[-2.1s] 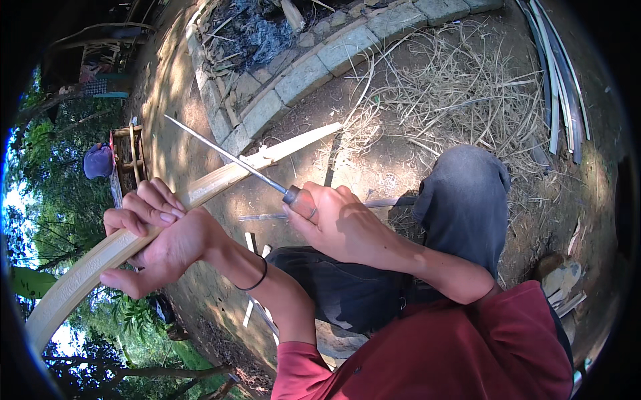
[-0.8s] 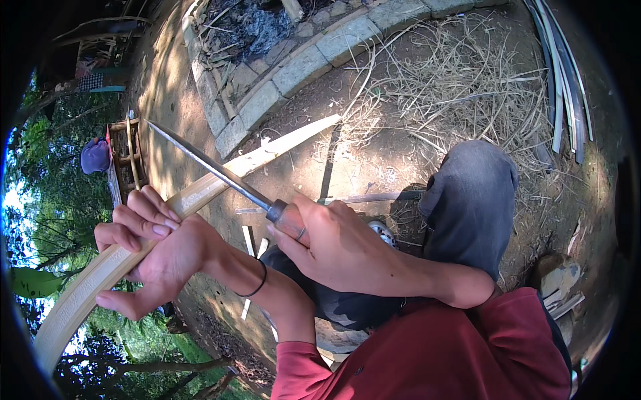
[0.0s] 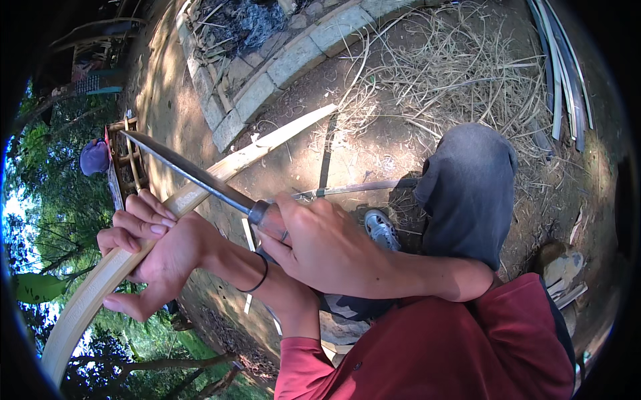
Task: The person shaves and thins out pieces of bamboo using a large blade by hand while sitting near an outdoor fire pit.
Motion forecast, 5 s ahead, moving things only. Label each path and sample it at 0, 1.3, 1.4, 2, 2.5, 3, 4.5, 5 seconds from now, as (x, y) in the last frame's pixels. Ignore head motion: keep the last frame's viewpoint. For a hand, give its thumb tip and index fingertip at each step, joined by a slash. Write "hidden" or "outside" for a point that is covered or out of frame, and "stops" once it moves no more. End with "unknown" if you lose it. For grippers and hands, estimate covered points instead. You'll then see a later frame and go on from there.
long pale bamboo strip: (190, 197) (191, 193) (190, 196) (191, 201) (189, 211) (199, 208) (188, 204) (191, 202)
large knife with wooden handle: (212, 185) (217, 167) (215, 167) (235, 160) (213, 187) (249, 159) (222, 171) (226, 173)
left hand: (104, 311)/(131, 237) (94, 314)/(131, 251) (82, 300)/(128, 257) (93, 264)/(138, 263) (95, 272)/(132, 264) (96, 278)/(142, 268) (90, 259)/(129, 258) (90, 258)/(129, 259)
right hand: (273, 231)/(292, 222) (274, 221)/(292, 214) (273, 220)/(293, 213) (284, 210)/(301, 203) (274, 236)/(291, 228) (302, 207)/(320, 205) (276, 221)/(294, 214) (284, 219)/(300, 213)

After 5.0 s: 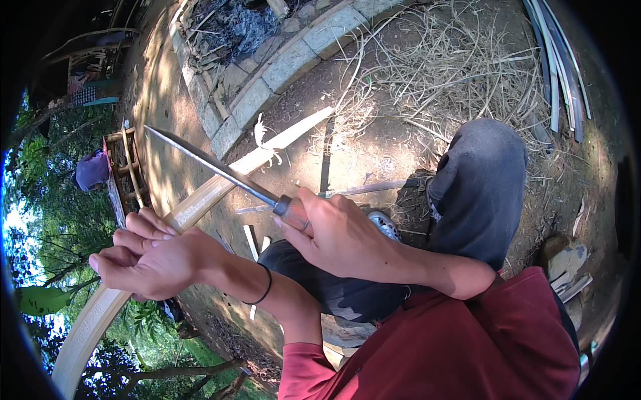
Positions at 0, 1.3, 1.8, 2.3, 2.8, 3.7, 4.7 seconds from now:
long pale bamboo strip: (196, 205) (181, 193) (180, 192) (179, 194) (177, 191) (186, 199) (193, 193)
large knife with wooden handle: (230, 175) (223, 166) (228, 161) (240, 157) (277, 137) (276, 138) (302, 119)
left hand: (93, 262)/(133, 263) (88, 233)/(121, 242) (85, 232)/(116, 239) (89, 232)/(119, 242) (86, 228)/(114, 240) (96, 245)/(125, 256) (94, 252)/(121, 256)
right hand: (290, 221)/(306, 215) (280, 208)/(297, 205) (284, 201)/(297, 198) (292, 191)/(308, 198) (318, 168)/(325, 169) (309, 172)/(314, 169) (327, 158)/(326, 156)

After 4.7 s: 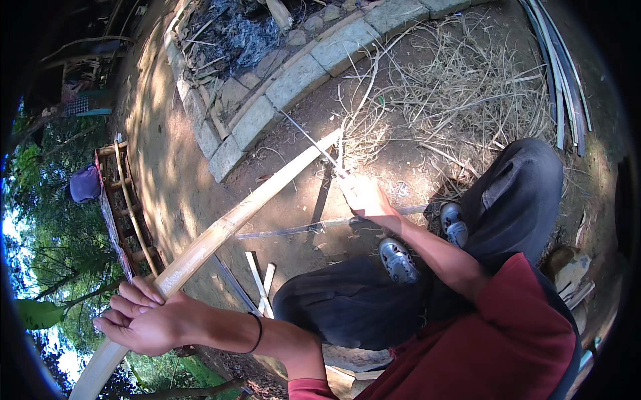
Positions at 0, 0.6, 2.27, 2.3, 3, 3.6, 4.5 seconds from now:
long pale bamboo strip: (205, 245) (207, 238) (204, 227) (204, 228) (197, 232) (190, 230) (204, 218)
large knife with wooden handle: (314, 144) (304, 158) (358, 154) (357, 153) (358, 152) (358, 163) (296, 156)
left hand: (95, 321)/(129, 327) (95, 311)/(125, 320) (78, 296)/(114, 308) (79, 296)/(115, 307) (81, 290)/(111, 308) (79, 284)/(109, 296) (67, 303)/(111, 319)
right hand: (343, 188)/(341, 184) (339, 194)/(341, 191) (368, 183)/(370, 187) (369, 180)/(372, 186) (371, 180)/(375, 185) (367, 192)/(372, 199) (332, 207)/(330, 197)

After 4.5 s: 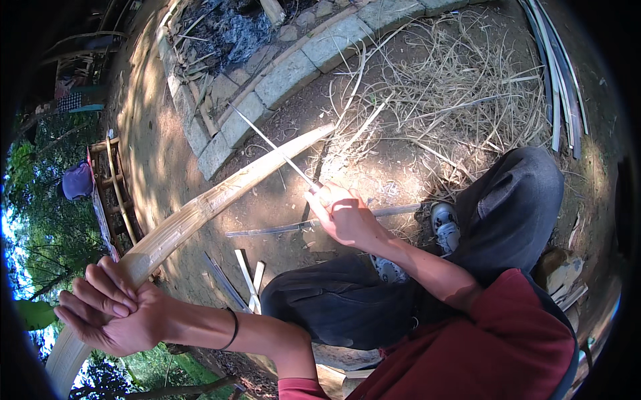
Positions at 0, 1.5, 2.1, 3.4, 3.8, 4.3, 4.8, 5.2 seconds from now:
long pale bamboo strip: (185, 221) (186, 244) (184, 241) (188, 239) (192, 238) (191, 249) (190, 242) (186, 237)
large knife with wooden handle: (282, 155) (275, 167) (280, 163) (296, 152) (298, 152) (305, 146) (301, 146) (325, 141)
left hand: (58, 308)/(99, 322) (74, 318)/(115, 334) (72, 311)/(112, 326) (67, 310)/(108, 328) (69, 309)/(108, 323) (76, 322)/(117, 336) (74, 316)/(114, 331) (74, 310)/(111, 325)
right hand: (319, 207)/(316, 197) (304, 217)/(312, 206) (305, 214)/(313, 211) (314, 190)/(319, 193) (321, 187)/(323, 191) (322, 184)/(327, 192) (321, 178)/(325, 184) (339, 170)/(342, 178)

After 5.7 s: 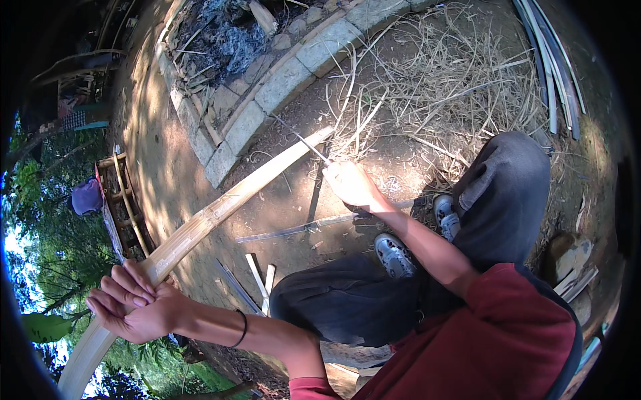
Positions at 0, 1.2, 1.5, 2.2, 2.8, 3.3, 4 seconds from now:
long pale bamboo strip: (194, 230) (198, 226) (197, 226) (199, 223) (191, 222) (192, 224) (90, 283)
large knife with wooden handle: (307, 145) (311, 144) (329, 141) (345, 144) (321, 142) (344, 151) (187, 172)
left hand: (87, 300)/(122, 316) (83, 296)/(120, 311) (82, 298)/(118, 313) (82, 288)/(116, 305) (80, 285)/(114, 306) (84, 285)/(115, 298) (81, 254)/(107, 265)
right hand: (330, 170)/(336, 178) (334, 169)/(338, 176) (340, 162)/(345, 167) (358, 168)/(361, 170) (343, 175)/(348, 178) (360, 180)/(362, 180) (244, 212)/(282, 217)

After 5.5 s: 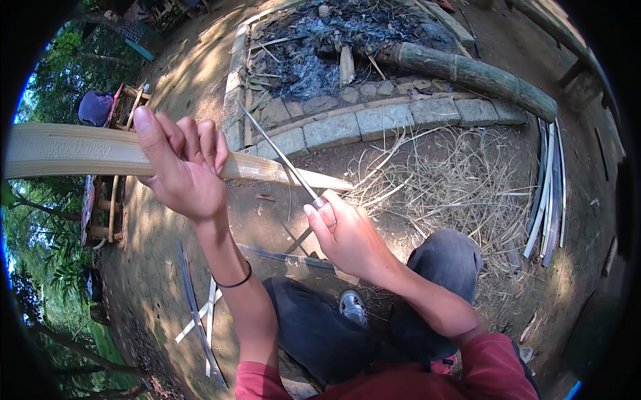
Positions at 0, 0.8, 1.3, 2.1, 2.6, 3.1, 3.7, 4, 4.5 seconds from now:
long pale bamboo strip: (135, 155) (173, 178) (174, 173) (169, 177) (181, 171) (183, 179) (139, 170) (122, 181) (159, 213)
large knife with wooden handle: (284, 161) (271, 170) (280, 174) (302, 175) (284, 172) (310, 185) (328, 182) (291, 179) (288, 195)
left hand: (138, 114)/(173, 151) (137, 138)/(167, 164) (132, 132)/(161, 163) (128, 137)/(157, 169) (131, 131)/(162, 162) (135, 145)/(166, 177) (146, 139)/(178, 168) (139, 155)/(176, 176) (112, 204)/(156, 213)
right hand: (311, 211)/(323, 217) (297, 223)/(314, 228) (307, 219)/(320, 225) (322, 212)/(336, 223) (307, 222)/(323, 230) (323, 217)/(328, 224) (345, 214)/(351, 221) (317, 221)/(329, 231) (315, 237)/(324, 245)

